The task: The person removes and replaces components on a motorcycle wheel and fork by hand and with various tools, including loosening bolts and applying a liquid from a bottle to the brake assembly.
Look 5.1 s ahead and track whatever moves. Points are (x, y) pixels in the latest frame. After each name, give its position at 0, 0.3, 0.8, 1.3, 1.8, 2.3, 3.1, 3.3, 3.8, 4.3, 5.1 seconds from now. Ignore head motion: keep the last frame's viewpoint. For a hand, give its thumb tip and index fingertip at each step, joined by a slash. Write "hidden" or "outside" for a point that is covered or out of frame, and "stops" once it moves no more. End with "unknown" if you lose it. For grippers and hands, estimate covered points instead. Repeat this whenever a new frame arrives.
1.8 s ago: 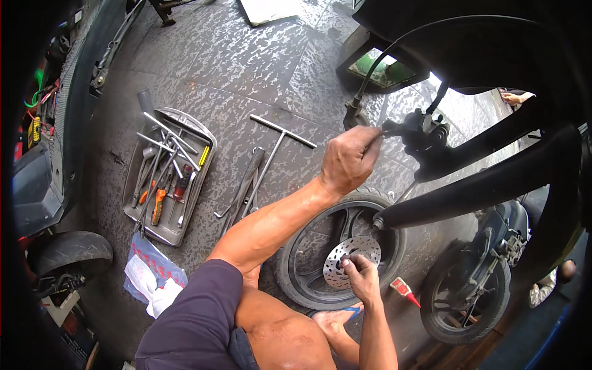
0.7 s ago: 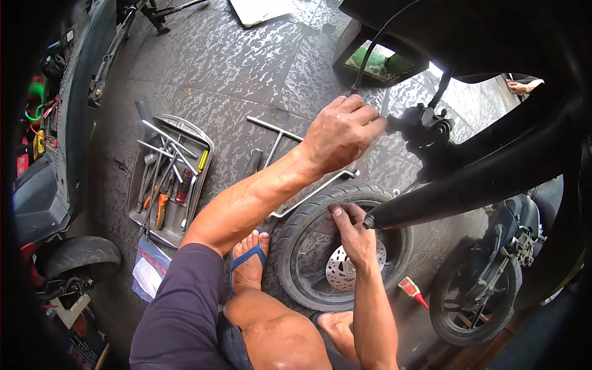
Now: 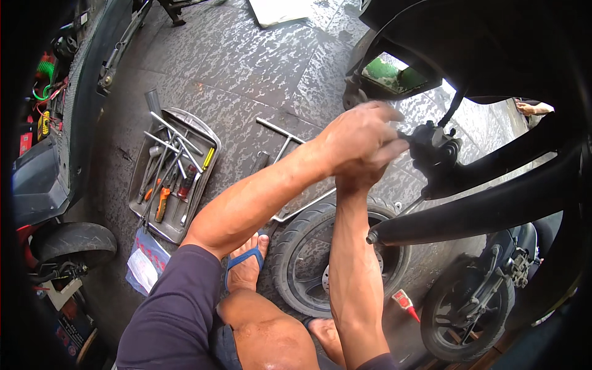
small L-shaped hex key: hidden hidden hidden hidden hidden (368, 154) (371, 157) (372, 158) (370, 159) (367, 155) (386, 152)
left hand: (402, 144)/(395, 136) (393, 115)/(390, 121) (388, 120)/(390, 123) (394, 146)/(383, 150) (397, 146)/(386, 156) (346, 159)/(344, 161) (368, 150)/(358, 156) (354, 148)/(360, 171) (373, 163)/(355, 176) (349, 141)/(355, 167) (372, 151)/(360, 158)
right hand: (376, 137)/(372, 121) (362, 123)/(377, 117) (376, 128)/(378, 124) (384, 164)/(379, 163) (397, 186)/(387, 172) (388, 152)/(377, 146) (389, 155)/(377, 145) (386, 162)/(374, 152) (382, 152)/(367, 142) stops

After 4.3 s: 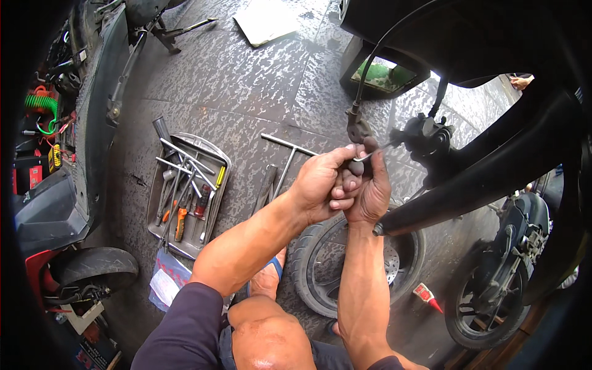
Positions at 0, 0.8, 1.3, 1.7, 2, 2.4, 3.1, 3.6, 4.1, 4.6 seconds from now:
small L-shaped hex key: (368, 154) (385, 149) (375, 156) (370, 157) (371, 156) (374, 154) (370, 155) (373, 154) (375, 154) (370, 154)
left hand: (349, 144)/(357, 167) (371, 150)/(361, 158) (368, 162)/(348, 166) (364, 150)/(354, 162) (395, 127)/(374, 127) (394, 147)/(377, 138) (388, 130)/(368, 130) (360, 148)/(353, 165) (365, 166)/(366, 185) (349, 139)/(357, 168)
right hand: (383, 155)/(366, 145) (385, 153)/(371, 144) (386, 156)/(372, 147) (384, 152)/(372, 147) (382, 149)/(376, 147) (369, 157)/(365, 142) (377, 159)/(367, 150) (378, 155)/(364, 148) (385, 156)/(367, 144) (386, 155)/(371, 144)

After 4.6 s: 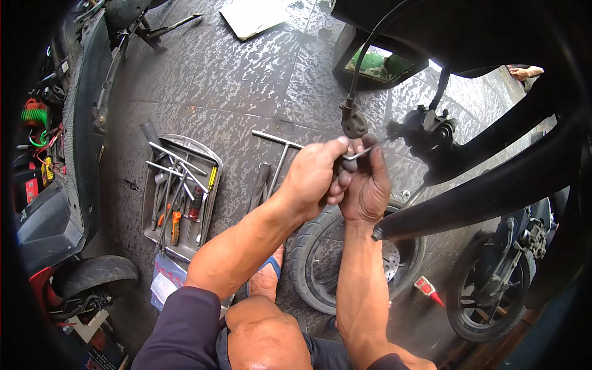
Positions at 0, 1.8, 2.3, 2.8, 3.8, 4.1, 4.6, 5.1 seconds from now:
small L-shaped hex key: (365, 151) hidden (296, 183) stops
right hand: (384, 151)/(367, 140) (294, 235)/(301, 234) (290, 263)/(296, 259) (313, 261)/(321, 259) (327, 251)/(336, 255) (334, 254)/(341, 258) (333, 256)/(339, 255) (328, 258)/(334, 259)

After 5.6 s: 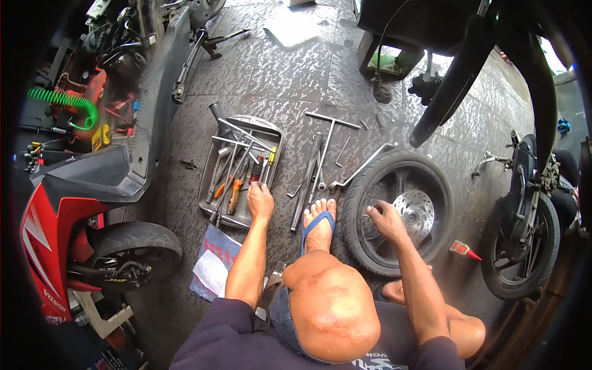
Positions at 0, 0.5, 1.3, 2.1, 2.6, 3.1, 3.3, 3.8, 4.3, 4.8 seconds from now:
yellow-handled screwdriver: (269, 165) (370, 200) (440, 132) (441, 115) (442, 115) (440, 116) (442, 116) (446, 133) (444, 131) (447, 138)
left hand: (263, 184)/(260, 185) (334, 202)/(331, 199) (411, 128)/(400, 107) (424, 128)/(418, 122) (421, 128)/(415, 123) (422, 126)/(415, 121) (422, 130)/(415, 125) (388, 126)/(386, 119) (386, 123)/(387, 121) (390, 98)/(392, 96)
right hand: (369, 209)/(373, 213) (372, 207)/(379, 192) (439, 141)/(436, 143) (440, 118)/(447, 126) (441, 117)/(445, 124) (438, 119)/(443, 124) (442, 120)/(445, 126) (444, 134)/(444, 145) (442, 133)/(442, 144) (443, 143)/(444, 154)

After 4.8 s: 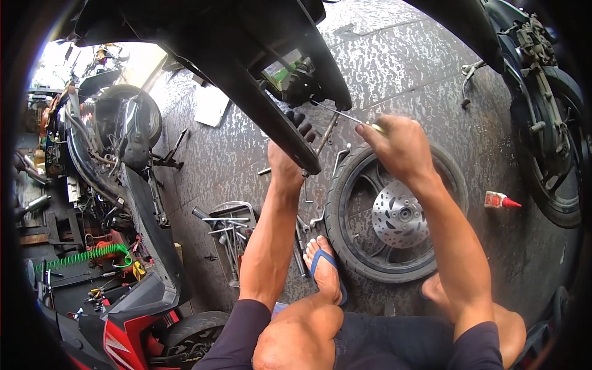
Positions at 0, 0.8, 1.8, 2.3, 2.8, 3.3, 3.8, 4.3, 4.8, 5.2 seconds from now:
yellow-handled screwdriver: (360, 121) (365, 124) (353, 150) (349, 157) (315, 203) (286, 241) (263, 269) stops
dark brake pad: (313, 100) (316, 104) (371, 84) (349, 107) (331, 126) (317, 141) stops
left hand: (288, 124)/(291, 118) (313, 114)/(319, 113) (296, 148)/(301, 146) (289, 192)/(298, 192) (284, 231)/(288, 236) (260, 259)/(262, 260) (276, 270)/(276, 271) (298, 261)/(297, 263) (294, 269)/(295, 270) (318, 233)/(312, 226)
right hand: (361, 130)/(378, 135) (367, 130)/(380, 137) (372, 91)/(371, 98) (338, 156)/(348, 163) (361, 247)/(364, 230) (472, 210)/(472, 199) (492, 199)/(493, 194) (484, 205)/(485, 197) (485, 203)/(487, 197) (479, 213)/(483, 205)

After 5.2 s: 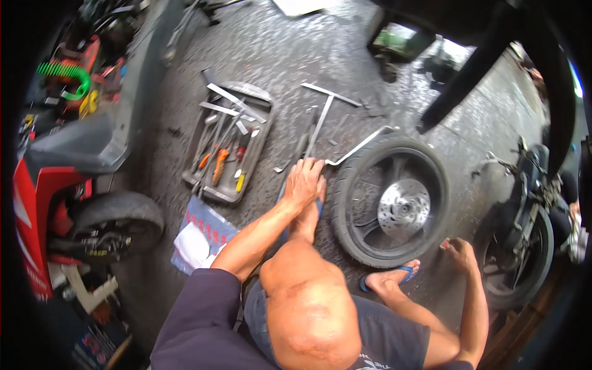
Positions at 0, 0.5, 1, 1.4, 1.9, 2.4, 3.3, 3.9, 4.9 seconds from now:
long offset ring wrench: (360, 146) (349, 137) (380, 114) (369, 104) (382, 106) (409, 130) (391, 90) (407, 103) (395, 95)
left hand: (318, 176)/(318, 165) (307, 158)/(308, 158) (315, 158)/(321, 149) (303, 138)/(311, 126) (329, 148)/(322, 142) (366, 185)/(357, 172) (303, 96)/(307, 107) (361, 155)/(359, 157) (317, 112)/(320, 124)
right hand: (448, 246)/(450, 243) (380, 219)/(383, 211) (354, 120)/(338, 125) (347, 102)/(332, 109) (353, 107)/(338, 115) (376, 127)/(365, 137) (366, 83)/(349, 86) (368, 123)/(365, 128) (374, 97)/(353, 101)

